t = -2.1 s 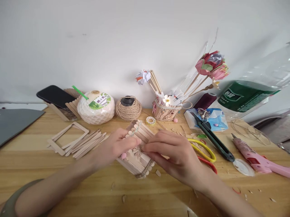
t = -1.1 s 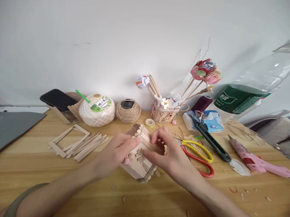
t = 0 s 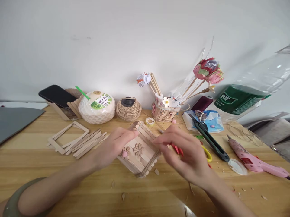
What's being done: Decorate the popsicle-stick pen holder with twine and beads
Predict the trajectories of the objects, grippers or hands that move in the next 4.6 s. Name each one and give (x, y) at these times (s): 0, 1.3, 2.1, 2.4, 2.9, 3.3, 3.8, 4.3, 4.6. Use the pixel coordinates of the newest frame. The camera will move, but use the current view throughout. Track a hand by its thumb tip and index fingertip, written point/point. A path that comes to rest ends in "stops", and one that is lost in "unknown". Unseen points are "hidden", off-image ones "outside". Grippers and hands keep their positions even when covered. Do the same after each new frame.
popsicle-stick pen holder: (139, 149) (139, 151) (139, 148) (137, 149) (139, 149) (137, 147) (136, 144) (135, 137) (131, 132)
left hand: (142, 132)/(129, 149) (141, 132)/(127, 146) (138, 123)/(132, 146) (139, 124)/(129, 145) (139, 123)/(129, 145) (136, 119)/(129, 144) (138, 119)/(130, 142) (132, 114)/(125, 138) (130, 114)/(121, 138)
right hand: (163, 143)/(156, 146) (155, 151)/(149, 152) (177, 135)/(180, 140) (151, 154)/(145, 155) (153, 152)/(151, 159) (172, 131)/(173, 132) (151, 146)/(148, 149) (156, 142)/(156, 146) (183, 123)/(189, 124)

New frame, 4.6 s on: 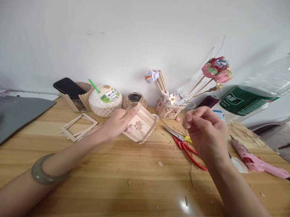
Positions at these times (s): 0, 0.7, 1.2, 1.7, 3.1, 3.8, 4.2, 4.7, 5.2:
popsicle-stick pen holder: (139, 125) (139, 129) (140, 140) (145, 129) (135, 137) stops
left hand: (140, 107)/(130, 130) (137, 104)/(128, 125) (135, 106)/(139, 135) (127, 102)/(132, 102) (112, 164)/(116, 169) (118, 169)/(123, 170) (118, 167)/(119, 174) (121, 170)/(118, 175) (132, 163)/(131, 165)
right hand: (191, 118)/(197, 119) (152, 141)/(153, 116) (146, 154)/(153, 115) (153, 138)/(161, 112) (204, 125)/(195, 123) (202, 151)/(198, 149) (206, 152)/(200, 150) (249, 152)/(240, 150) (224, 160)/(216, 157)

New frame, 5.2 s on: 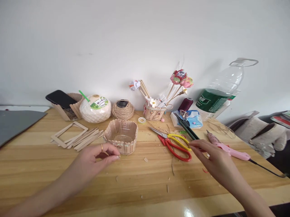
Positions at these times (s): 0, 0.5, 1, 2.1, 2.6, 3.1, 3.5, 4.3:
pink hot glue gun: (224, 149) (224, 149) (224, 149) (224, 149) (224, 149) outside (283, 196) (271, 190)
small tan decorative piece: (117, 178) (128, 165) (132, 163) (142, 166) (171, 162) (191, 153) (196, 156) (194, 156)
left hand: (117, 156)/(117, 159) (127, 162)/(127, 156) (129, 161)/(129, 156) (143, 163)/(142, 169) (181, 159)/(180, 165) (200, 153)/(199, 157) (204, 155)/(203, 158) (202, 153)/(201, 157)
right hand: (192, 146)/(189, 147) (138, 168)/(134, 162) (133, 166)/(129, 168) (214, 141)/(209, 137) (234, 152)/(224, 149) (286, 184)/(246, 161) (268, 197)/(251, 192) (255, 190)/(249, 187)

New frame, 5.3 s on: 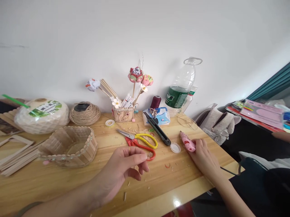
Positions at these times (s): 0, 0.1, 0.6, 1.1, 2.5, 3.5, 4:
pink hot glue gun: (191, 146) (187, 146) (183, 147) stops
small tan decorative piece: (149, 156) (146, 157) (118, 171) (92, 181) (81, 175) (80, 169) (84, 167)
left hand: (149, 155)/(145, 161) (146, 156)/(141, 163) (118, 173)/(112, 186) (90, 177)/(91, 187) (79, 176)/(86, 178) (75, 168)/(76, 174) (80, 170)/(80, 177)
right hand: (188, 144)/(190, 143) (187, 148)/(187, 141) (128, 170)/(123, 170) (91, 185)/(83, 180) (90, 178)/(72, 173) (100, 167)/(84, 162) (92, 166)/(79, 169)

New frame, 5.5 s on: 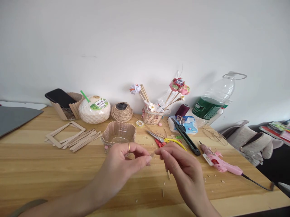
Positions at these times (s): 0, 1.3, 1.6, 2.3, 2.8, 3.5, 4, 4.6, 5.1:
popsicle-stick pen holder: (119, 136) (119, 136) (119, 136) (119, 136) (119, 136) (119, 136) (119, 136) (128, 143) (131, 154)
small tan decorative piece: (152, 155) (152, 153) (152, 153) (147, 151) (144, 153) (138, 155) (145, 154) (142, 152) (132, 150)
left hand: (147, 156)/(150, 161) (149, 154)/(149, 161) (148, 153)/(149, 158) (145, 152)/(146, 155) (141, 152)/(142, 155) (137, 159)/(135, 166) (130, 153)/(133, 153) (127, 145)/(130, 144) (131, 161)/(141, 152)
right hand: (162, 151)/(154, 158) (156, 153)/(151, 158) (158, 153)/(154, 157) (172, 145)/(172, 163) (144, 160)/(142, 156) (138, 160)/(138, 160) (145, 155)/(145, 162) (143, 154)/(141, 158) (136, 153)/(131, 155)

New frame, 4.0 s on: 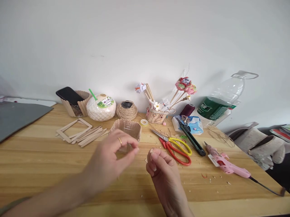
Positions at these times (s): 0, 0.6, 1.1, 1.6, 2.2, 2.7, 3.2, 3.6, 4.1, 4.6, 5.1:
popsicle-stick pen holder: (126, 132) (134, 140) (138, 149) (135, 149) (136, 148) (138, 149) (139, 149) (138, 152) (137, 152) (136, 158) (138, 166)
small tan decorative piece: (151, 151) (148, 149) (138, 147) (138, 145) (138, 145) (140, 144) (141, 144) (141, 143) (140, 142) hidden hidden
left hand: (137, 149)/(140, 150) (134, 142)/(137, 141) (138, 157)/(148, 149) (137, 157)/(142, 152) (132, 152)/(136, 154) (135, 150)/(137, 155) (135, 151)/(135, 156) (136, 149)/(136, 154) (139, 143)/(135, 151) (138, 145)/(133, 154) (140, 156)/(145, 159)
right hand: (151, 152)/(151, 158) (150, 151)/(148, 155) (142, 149)/(138, 151) (141, 149)/(138, 151) (142, 148)/(139, 150) (145, 148)/(141, 150) (146, 147)/(142, 149) (145, 148)/(142, 145) (144, 154)/(141, 143) (154, 153)/(149, 149) (149, 155)/(142, 152)

